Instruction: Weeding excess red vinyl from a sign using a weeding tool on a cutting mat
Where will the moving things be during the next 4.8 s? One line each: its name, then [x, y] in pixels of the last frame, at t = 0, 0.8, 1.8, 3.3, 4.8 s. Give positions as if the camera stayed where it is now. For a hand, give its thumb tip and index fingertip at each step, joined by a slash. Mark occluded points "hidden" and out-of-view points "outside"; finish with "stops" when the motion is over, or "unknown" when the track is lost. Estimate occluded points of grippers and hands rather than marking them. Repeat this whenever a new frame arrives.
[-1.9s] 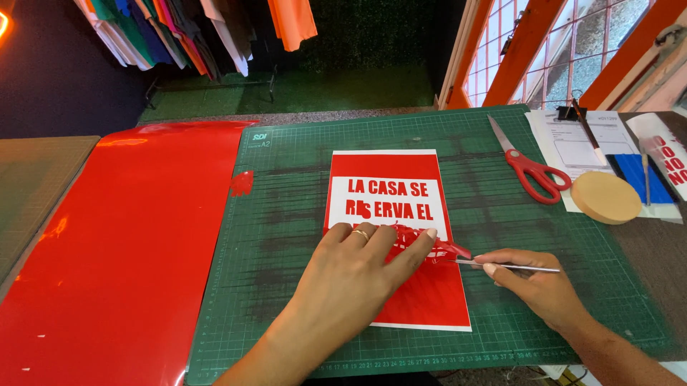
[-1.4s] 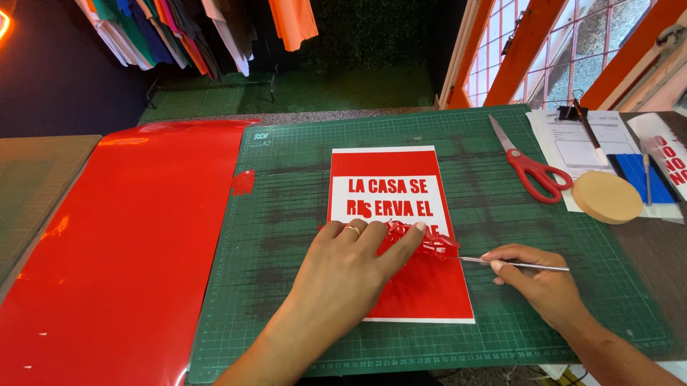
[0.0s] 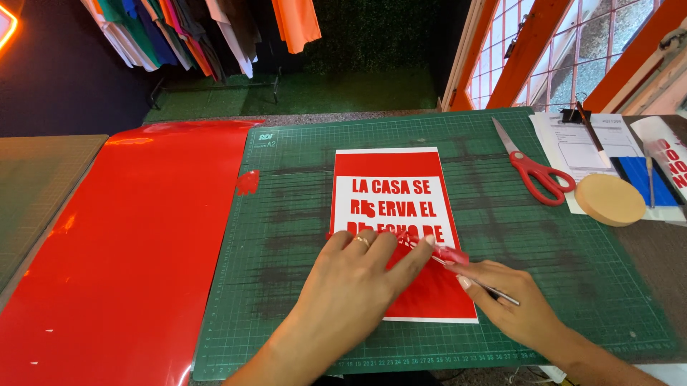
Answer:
metal weeding tool: [474, 281] [529, 296] [436, 202] [435, 206] [427, 218]
excess red vinyl with letter cutouts: [408, 242] [387, 288] [385, 291] [380, 299] [378, 308]
left hand: [395, 268]/[424, 240] [381, 333]/[406, 315] [388, 342]/[399, 328] [379, 354]/[384, 347] [381, 363]/[377, 349]
right hand: [466, 285]/[446, 265] [505, 302]/[499, 311] [426, 209]/[431, 202] [426, 213]/[433, 207] [427, 214]/[418, 221]

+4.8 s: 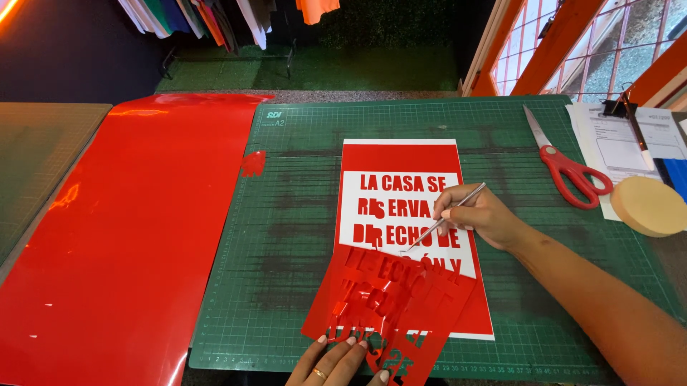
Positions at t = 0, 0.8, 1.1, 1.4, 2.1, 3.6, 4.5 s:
metal weeding tool: [445, 218] [456, 216] [454, 216] [451, 214] [442, 222] [433, 229] [430, 226]
left hand: [386, 370]/[383, 356] [387, 373]/[366, 351] [387, 374]/[365, 356] [382, 379]/[364, 359] [384, 380]/[364, 358] [364, 373]/[364, 361] [369, 371]/[364, 366]
right hand: [445, 213]/[435, 220] [456, 213]/[450, 217] [455, 213]/[447, 218] [451, 211]/[443, 216] [441, 220]/[433, 224] [435, 230]/[421, 230] [432, 226]/[419, 226]

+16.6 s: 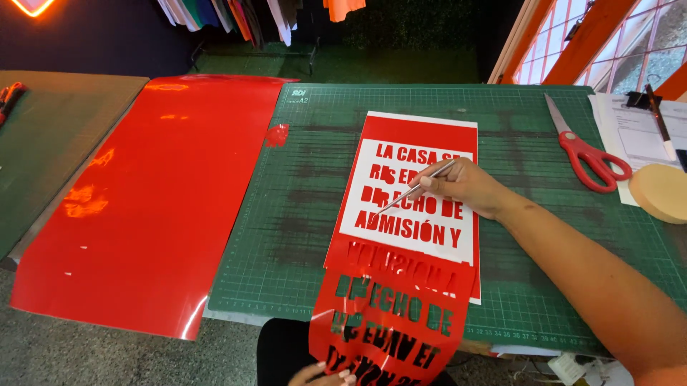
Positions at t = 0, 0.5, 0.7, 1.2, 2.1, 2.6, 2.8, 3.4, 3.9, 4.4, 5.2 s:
metal weeding tool: [413, 189] [415, 188] [414, 188] [416, 187] [419, 186] [420, 185] [420, 184] [425, 185] [426, 187] [434, 175] [426, 224]
excess red vinyl with letter cutouts: [394, 311] [393, 305] [389, 309] [393, 314] [385, 306] [386, 310] [390, 308] [404, 310] [407, 302] [412, 304] [415, 302]
left hand: [346, 373]/[351, 373] [360, 379]/[335, 374] [355, 385]/[355, 365] [348, 384]/[343, 372] [353, 370]/[362, 372] [362, 369]/[363, 374] [371, 384]/[374, 378] [314, 354]/[314, 343] [333, 337]/[314, 324] [356, 345]/[341, 333] [358, 310]/[354, 276]
right hand: [423, 181]/[413, 186] [425, 179]/[416, 187] [424, 179]/[414, 187] [425, 177]/[416, 180] [426, 178]/[416, 186] [427, 177]/[416, 186] [429, 173]/[420, 183] [430, 174]/[421, 185] [431, 174]/[422, 184] [437, 172]/[441, 170] [415, 236]/[404, 234]

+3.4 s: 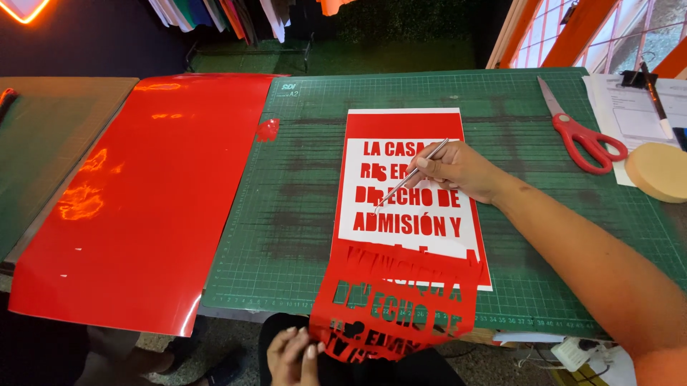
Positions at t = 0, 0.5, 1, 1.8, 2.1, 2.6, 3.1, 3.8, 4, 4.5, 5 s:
metal weeding tool: [412, 174] [414, 176] [422, 164] [413, 213] [411, 215] [437, 196] [427, 213] [434, 207] [434, 210] [434, 207] [443, 205]
excess red vinyl with letter cutouts: [398, 300] [403, 293] [404, 293] [404, 290] [409, 286] [409, 287] stops
left hand: [310, 348]/[309, 337] [329, 331]/[310, 319] [348, 337]/[334, 325] [345, 301]/[342, 267] [350, 309]/[343, 268] [344, 294]/[343, 271] [344, 292]/[342, 269] [344, 291]/[341, 268] [345, 291]/[341, 269] [342, 297]/[341, 275] [339, 298]/[340, 271]
right hand: [417, 162]/[409, 173] [418, 162]/[410, 173] [424, 160]/[428, 158] [402, 225]/[392, 224] [399, 228]/[386, 226] [421, 210]/[411, 214] [418, 224]/[406, 227] [424, 217]/[415, 222] [426, 222]/[416, 227] [425, 218]/[414, 225] [443, 218]/[435, 223]

